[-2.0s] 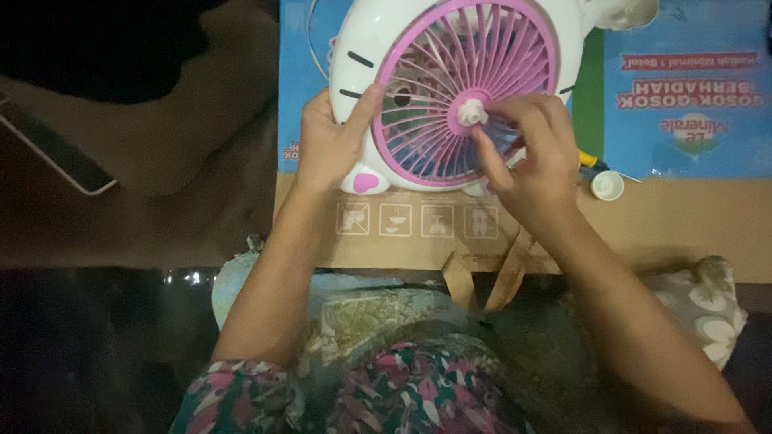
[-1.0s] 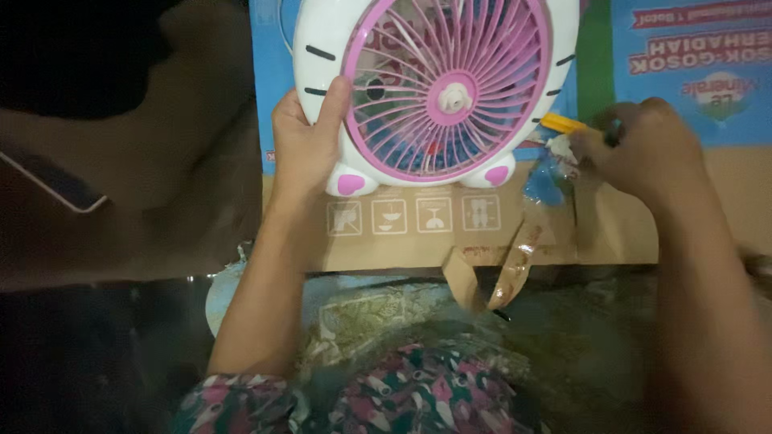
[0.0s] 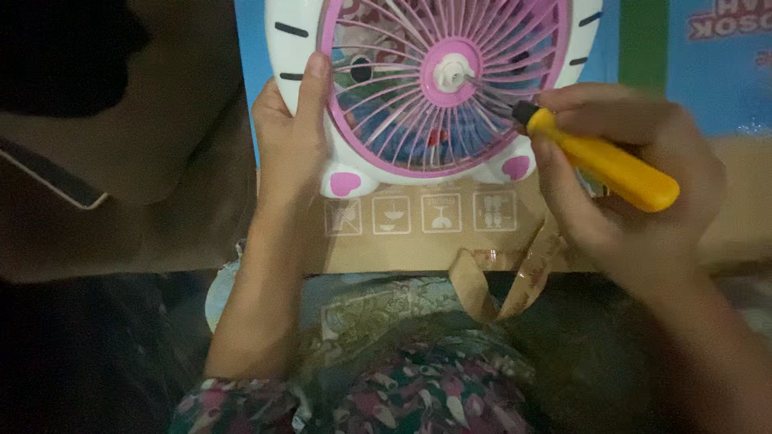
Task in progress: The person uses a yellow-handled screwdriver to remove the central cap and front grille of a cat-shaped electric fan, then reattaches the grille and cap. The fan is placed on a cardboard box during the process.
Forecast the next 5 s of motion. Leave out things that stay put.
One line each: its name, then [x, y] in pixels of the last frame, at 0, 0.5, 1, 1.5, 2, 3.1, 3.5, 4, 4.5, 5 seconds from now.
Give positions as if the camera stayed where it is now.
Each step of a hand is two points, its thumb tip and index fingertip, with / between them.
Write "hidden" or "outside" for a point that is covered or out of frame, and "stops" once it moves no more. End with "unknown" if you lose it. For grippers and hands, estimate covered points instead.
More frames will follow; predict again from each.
yellow-handled screwdriver: [567, 139] [544, 153] [555, 144] [558, 140] [556, 132] [573, 137] [545, 147] [538, 108] [492, 100] [499, 91]
left hand: [319, 67]/[333, 82] [325, 67]/[339, 77] [325, 66]/[338, 86] [326, 67]/[337, 83] [341, 72]/[350, 84] [335, 70]/[342, 83] [334, 75]/[337, 80] [344, 91]/[340, 91] [350, 108]/[344, 103] [358, 112]/[352, 107]
right hand: [542, 146]/[578, 113] [516, 152]/[547, 130] [529, 151]/[543, 124] [532, 132]/[527, 114] [522, 145]/[544, 115] [562, 142]/[554, 115] [550, 202]/[537, 180] [480, 123]/[516, 119] [456, 107]/[492, 130] [462, 101]/[495, 128]

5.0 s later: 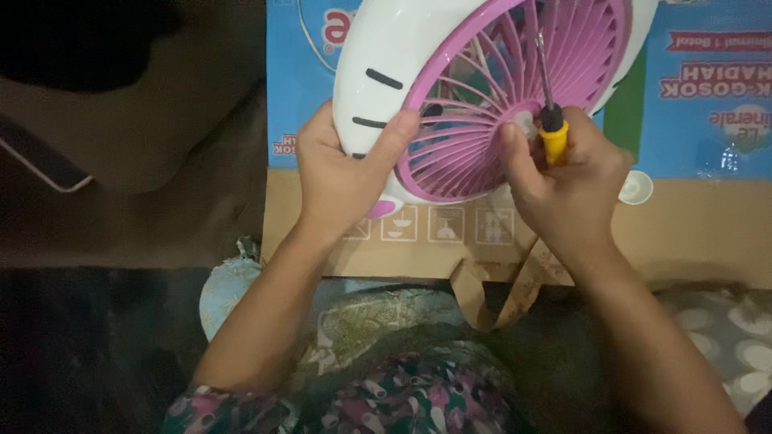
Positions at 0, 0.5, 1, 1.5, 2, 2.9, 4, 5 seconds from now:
white and pink cat-shaped fan housing with grille: [497, 82] [495, 84] [497, 84] [485, 85] [497, 78] [433, 121] [478, 119] [458, 119]
yellow-handled screwdriver: [551, 121] [551, 148] [533, 135] [580, 179] [590, 110] [544, 130] [494, 141] [528, 172]
left hand: [409, 121]/[400, 114] [402, 115]/[392, 112] [405, 119]/[393, 114] [380, 98]/[375, 96] [417, 124]/[415, 90] [415, 92]/[441, 96] [461, 156]/[459, 113] [458, 152]/[466, 130]
right hand: [508, 124]/[535, 154] [500, 149]/[515, 111] [494, 143]/[525, 107] [591, 198]/[584, 193] [543, 130]/[564, 93] [523, 145]/[534, 112] [481, 150]/[501, 133] [534, 186]/[550, 158]

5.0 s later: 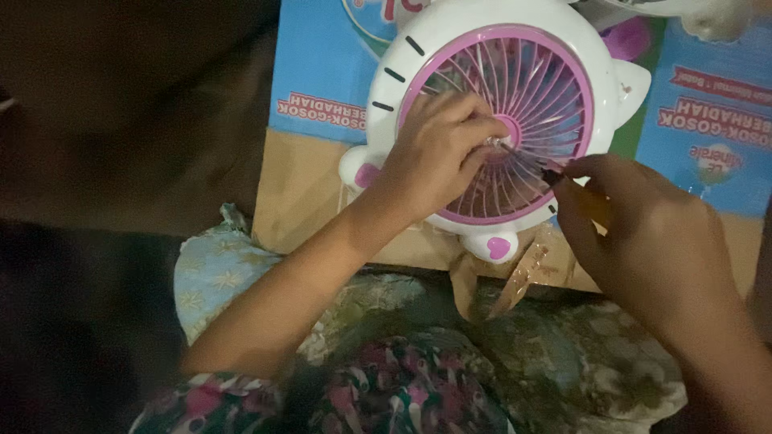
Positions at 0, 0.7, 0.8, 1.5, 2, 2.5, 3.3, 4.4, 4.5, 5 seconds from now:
white and pink cat-shaped fan housing with grille: [495, 121] [491, 119] [488, 121] [481, 123] [484, 122] [480, 122] stops
yellow-handled screwdriver: [558, 182] [545, 148] [540, 149] [487, 144] [503, 147] [522, 150] [550, 158] [548, 140] [545, 147] [564, 147]
left hand: [488, 151]/[503, 133] [496, 144]/[507, 134] [489, 137]/[502, 135] [497, 152]/[497, 145] [510, 130]/[493, 134] [517, 140]/[499, 142] [518, 155]/[522, 146] [530, 163]/[531, 127] [533, 169]/[533, 135] [529, 164]/[533, 131]
right hand: [562, 195]/[580, 173] [566, 166]/[591, 173] [589, 171]/[604, 181] [503, 154]/[528, 151] [562, 89]/[538, 172] [538, 136]/[570, 149] [581, 146]/[612, 113] [555, 178]/[596, 147] [564, 175]/[593, 140] [547, 177]/[567, 136]

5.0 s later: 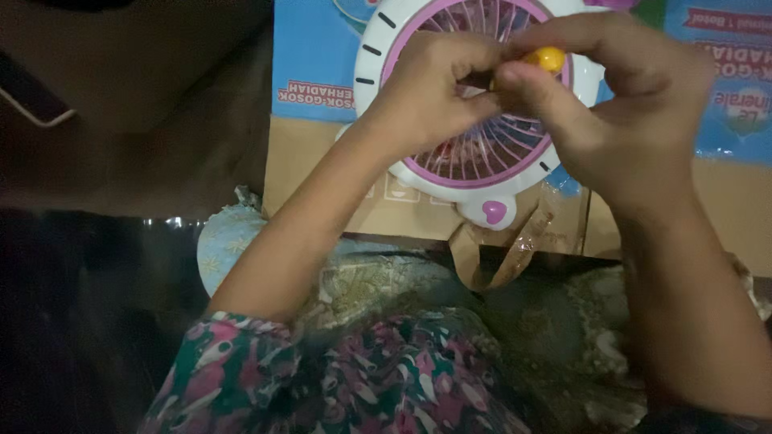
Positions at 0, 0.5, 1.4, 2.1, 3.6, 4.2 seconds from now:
white and pink cat-shaped fan housing with grille: [473, 89] [473, 89] [473, 89] [473, 89] [473, 89] [493, 106]
yellow-handled screwdriver: [536, 65] [516, 70] [517, 78] [516, 76] [480, 78] hidden
left hand: [516, 97]/[516, 68] [503, 98]/[505, 71] [513, 115]/[540, 39] [507, 95]/[521, 70] [503, 102]/[480, 78] [452, 141]/[448, 140]
right hand: [514, 79]/[525, 41] [520, 84]/[539, 33] [536, 91]/[535, 56] [526, 80]/[518, 57] [528, 110]/[539, 49] [495, 154]/[518, 92]

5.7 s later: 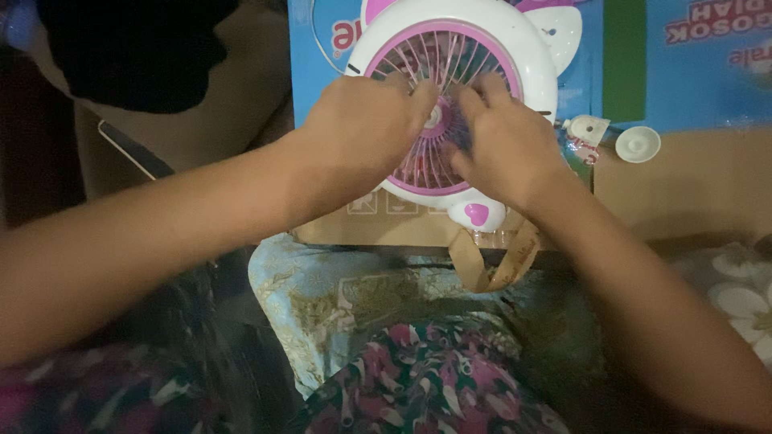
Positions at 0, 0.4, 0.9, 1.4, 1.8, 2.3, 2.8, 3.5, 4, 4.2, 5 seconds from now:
yellow-handled screwdriver: hidden hidden [397, 114] [420, 112] [414, 113] [406, 113] [412, 112] [420, 112] [420, 109] [421, 107] [409, 110]
left hand: [398, 128]/[418, 89] [413, 127]/[419, 101] [394, 136]/[378, 96] [418, 121]/[386, 88] [407, 129]/[408, 127] [386, 110]/[370, 114] [396, 133]/[391, 126] [412, 108]/[387, 102] [428, 118]/[431, 113] [407, 124]/[399, 95] [416, 131]/[397, 95]

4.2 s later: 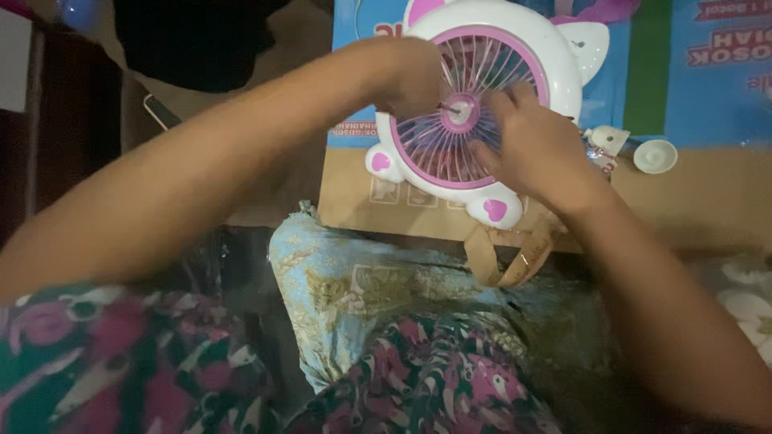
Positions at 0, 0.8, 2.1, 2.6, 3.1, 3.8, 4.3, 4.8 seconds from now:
white and pink cat-shaped fan housing with grille: [470, 102] [471, 99] [446, 104] stops
left hand: [428, 121]/[422, 93] [437, 128]/[421, 93] [434, 102]/[448, 85] [433, 103]/[443, 80] [434, 100]/[443, 80] [417, 99]/[417, 78] [411, 103]/[416, 82] [433, 114]/[427, 85]
right hand: [474, 151]/[489, 95] [473, 148]/[487, 94] [445, 174]/[471, 122] outside outside/[640, 1] [562, 2]/outside outside outside

